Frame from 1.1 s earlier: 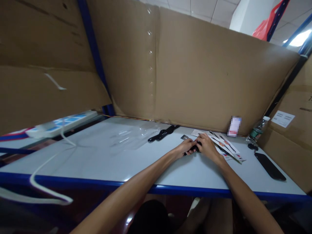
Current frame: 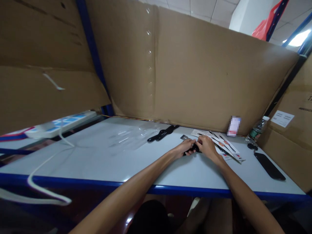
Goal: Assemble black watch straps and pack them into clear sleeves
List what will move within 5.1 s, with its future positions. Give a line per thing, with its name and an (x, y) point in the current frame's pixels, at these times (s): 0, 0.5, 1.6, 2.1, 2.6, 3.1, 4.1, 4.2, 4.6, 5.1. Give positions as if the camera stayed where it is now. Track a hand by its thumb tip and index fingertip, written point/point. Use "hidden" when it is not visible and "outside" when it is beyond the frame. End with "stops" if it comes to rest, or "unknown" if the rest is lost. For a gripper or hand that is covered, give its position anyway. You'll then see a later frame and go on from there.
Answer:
left hand: (198, 140)/(196, 145) (196, 143)/(196, 144) (196, 146)/(195, 144) stops

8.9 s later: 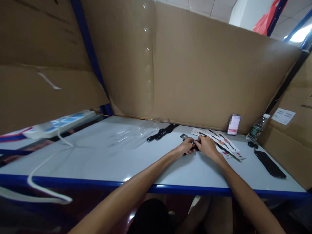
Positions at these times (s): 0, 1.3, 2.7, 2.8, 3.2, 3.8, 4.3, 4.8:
left hand: (197, 146)/(196, 144) (194, 143)/(195, 142) (195, 141)/(197, 137) (195, 141)/(197, 137) (197, 141)/(200, 139) (197, 144)/(201, 142) stops

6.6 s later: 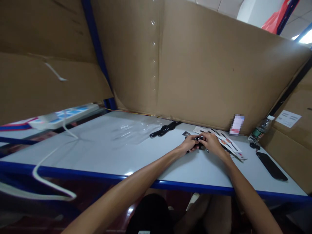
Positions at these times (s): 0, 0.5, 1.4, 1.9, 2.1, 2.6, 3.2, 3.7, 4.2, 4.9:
black watch strap: (199, 140) (200, 139) (202, 139) (203, 135) (202, 135) (203, 135) (211, 133) (218, 139) (210, 141) (212, 140)
left hand: (199, 143)/(203, 138) (200, 143)/(203, 137) (201, 137)/(202, 136) (201, 133)/(201, 136) (198, 132)/(200, 136) (198, 131)/(199, 136) (199, 129)/(203, 133) (183, 129)/(185, 127) (172, 128)/(173, 127) (170, 129)/(165, 126)
right hand: (200, 140)/(198, 138) (200, 140)/(198, 138) (201, 134)/(201, 133) (201, 133)/(202, 136) (202, 132)/(203, 135) (205, 130)/(204, 137) (208, 129)/(210, 131) (214, 137)/(214, 134) (212, 138)/(207, 132) (207, 141)/(200, 138)

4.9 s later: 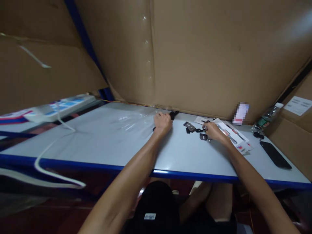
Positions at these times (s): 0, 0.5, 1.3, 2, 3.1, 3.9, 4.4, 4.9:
black watch strap: (171, 116) (170, 116) (177, 110) (186, 116) (184, 117) (190, 119) (191, 120) (194, 123)
left hand: (171, 120)/(165, 116) (168, 120)/(167, 118) (177, 109)/(176, 115) (188, 120)/(190, 119) (182, 114)/(188, 119) (189, 118)/(190, 121) (193, 119)/(192, 124) (198, 121)/(196, 129)
right hand: (208, 131)/(202, 128) (204, 128)/(201, 126) (198, 132)/(196, 131) (204, 131)/(200, 132) (192, 130)/(188, 125) (198, 123)/(201, 124) (195, 123)/(199, 126) (196, 124)/(198, 126)

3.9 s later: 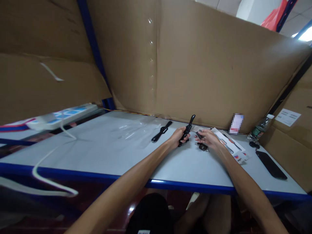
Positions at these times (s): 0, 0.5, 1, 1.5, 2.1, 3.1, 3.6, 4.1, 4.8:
black watch strap: (188, 129) (189, 130) (193, 133) (188, 131) (189, 132) (193, 142) (193, 137) (192, 136) (193, 142)
left hand: (187, 128)/(188, 131) (191, 129)/(190, 133) (195, 130)/(194, 138) (188, 131)/(189, 134) (189, 132)/(190, 135) (197, 138)/(194, 143) (195, 137)/(192, 140) (193, 138)/(192, 137) (197, 142)/(194, 143)
right hand: (196, 133)/(199, 133) (193, 133)/(196, 136) (193, 134)/(196, 135) (201, 138)/(200, 137) (200, 145)/(200, 142) (197, 139)/(195, 137) (204, 139)/(205, 139) (206, 151)/(208, 150) (195, 135)/(196, 137)

